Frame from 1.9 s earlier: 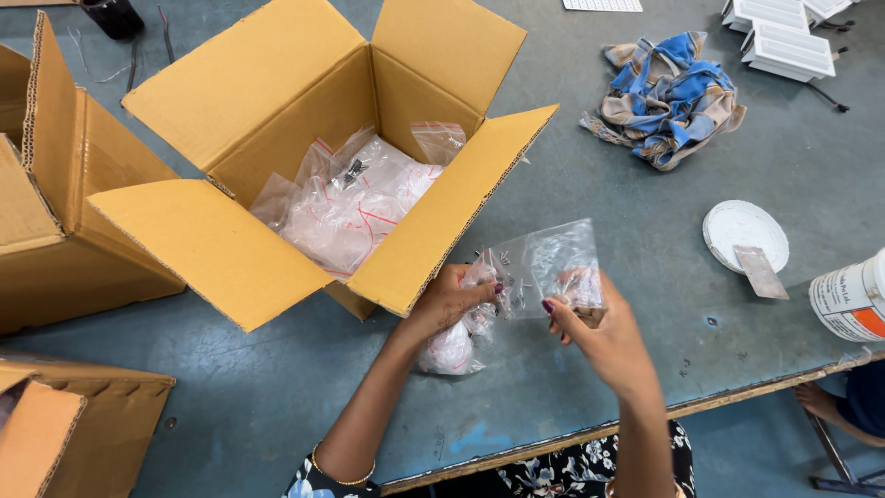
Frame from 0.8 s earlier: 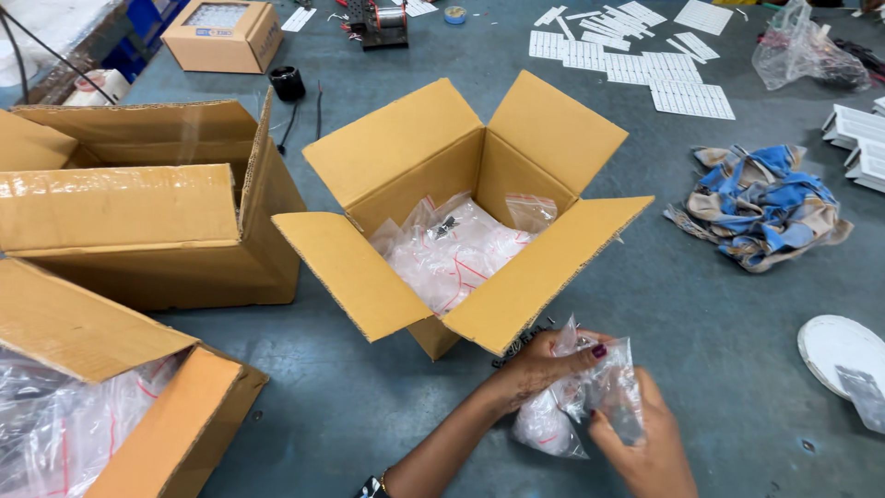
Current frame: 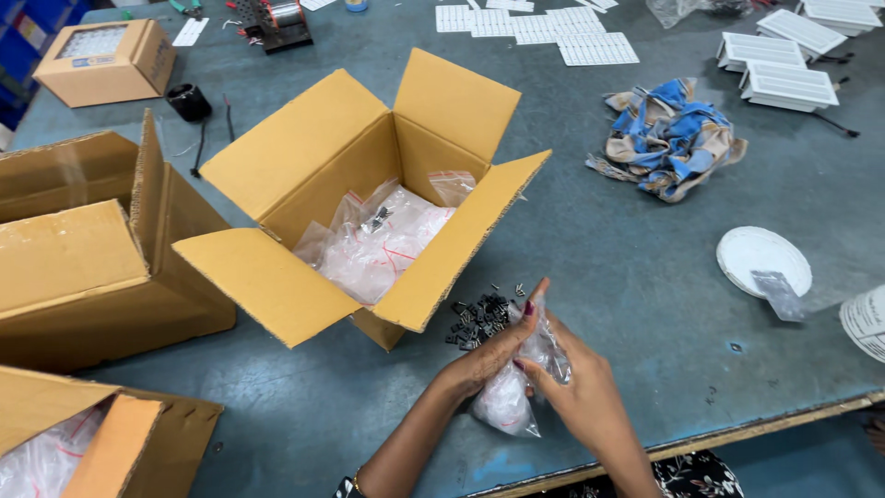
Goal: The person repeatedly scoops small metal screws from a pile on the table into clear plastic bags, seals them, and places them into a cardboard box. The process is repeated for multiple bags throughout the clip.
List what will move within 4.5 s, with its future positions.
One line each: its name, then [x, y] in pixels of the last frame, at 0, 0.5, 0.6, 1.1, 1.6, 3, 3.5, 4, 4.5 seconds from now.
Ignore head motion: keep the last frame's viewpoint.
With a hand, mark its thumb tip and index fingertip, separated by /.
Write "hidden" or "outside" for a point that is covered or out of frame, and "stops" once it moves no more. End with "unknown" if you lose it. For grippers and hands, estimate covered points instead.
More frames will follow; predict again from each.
clear zip bag: [543, 349] [609, 365] [602, 388] [564, 407] [589, 391] hidden hidden hidden hidden
pinkish bag stuffed with crumpled plastic: [503, 401] [527, 360] [528, 351] [542, 360] [554, 355] [539, 343] [561, 345] [582, 346] [572, 356]
left hand: [533, 310]/[548, 284] [509, 340]/[525, 264] [507, 335]/[520, 264] [533, 349]/[550, 290] [539, 345]/[553, 329] [541, 342]/[534, 322] [549, 354]/[557, 345] [575, 377]/[581, 373] [576, 357]/[577, 353]
right hand: [529, 361]/[543, 313] [617, 369]/[602, 366] [606, 383]/[598, 386] [565, 388]/[551, 344] [591, 372]/[575, 357] [548, 380]/[545, 340] [569, 362]/[578, 337] [581, 358]/[595, 363] [598, 377]/[588, 341]

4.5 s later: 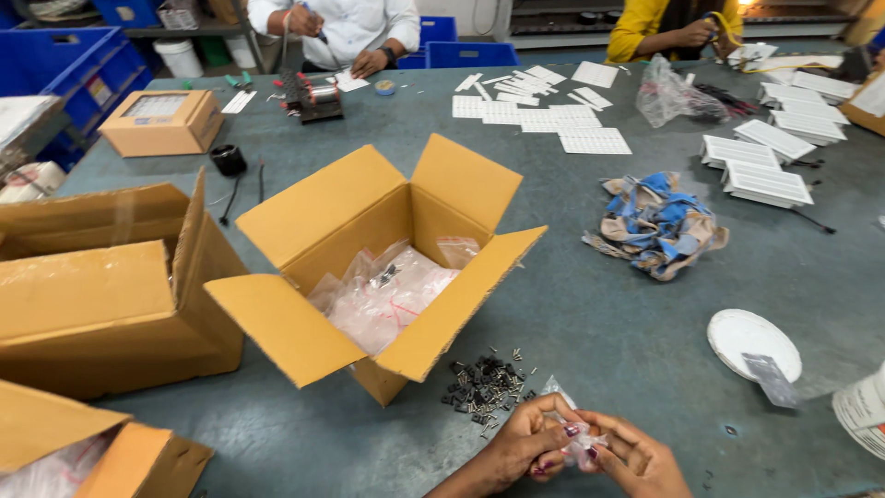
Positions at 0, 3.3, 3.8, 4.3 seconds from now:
large bunch of clear screw packets: hidden [404, 295] [387, 299] [604, 171]
right hand: [594, 455]/[583, 415] [404, 371]/[352, 353] [373, 287]/[355, 274] [604, 148]/[589, 131]

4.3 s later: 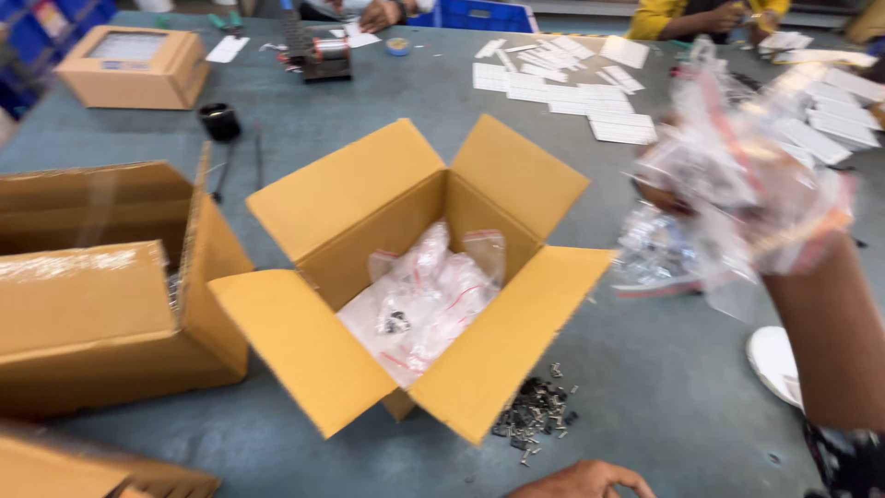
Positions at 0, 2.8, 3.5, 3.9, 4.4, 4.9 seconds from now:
open cardboard box: [415, 284] [415, 284] [415, 284] [423, 296] [426, 279] [453, 287]
large bunch of clear screw packets: [726, 194] [640, 324] stops
left hand: outside outside outside outside [612, 459]/[633, 443] outside
right hand: [689, 153]/[669, 130] [660, 211]/[671, 195] [593, 198]/[578, 188] [524, 364]/[477, 331] [481, 323]/[468, 297] [486, 343]/[473, 325]

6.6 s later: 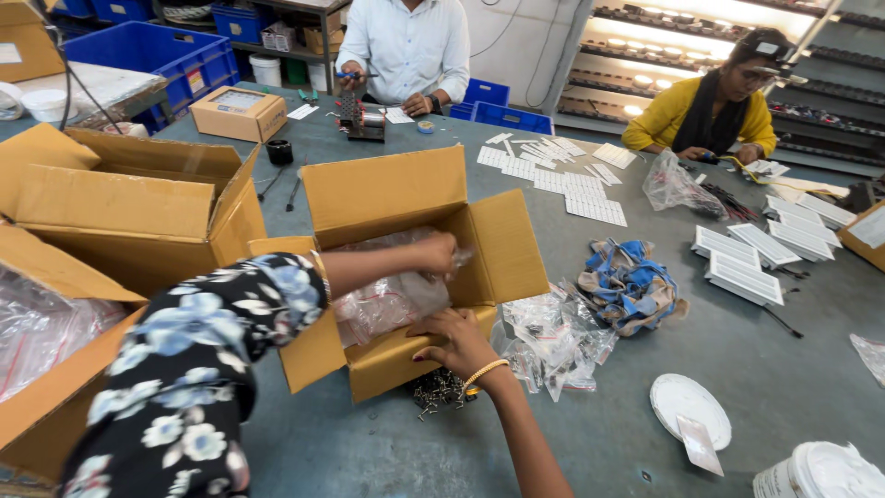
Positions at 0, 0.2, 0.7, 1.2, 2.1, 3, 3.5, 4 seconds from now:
open cardboard box: [397, 277] [396, 276] [396, 276] [397, 277] [365, 256] [354, 241] stops
red-striped zip bag of screws: hidden hidden hidden hidden hidden [477, 365] [518, 408] [514, 467]
left hand: [461, 281]/[455, 270] [431, 301]/[431, 284] [391, 284]/[394, 271] [436, 260]/[419, 228] [472, 476]/[510, 464] [475, 344]/[490, 329] [500, 391]/[508, 376] [502, 437]/[511, 445]
right hand: [414, 360]/[409, 334] [414, 356]/[410, 331] [417, 359]/[413, 336] [415, 358]/[411, 332] [383, 284]/[393, 284] [488, 397]/[482, 365] [555, 423]/[544, 419] [540, 446]/[538, 451]

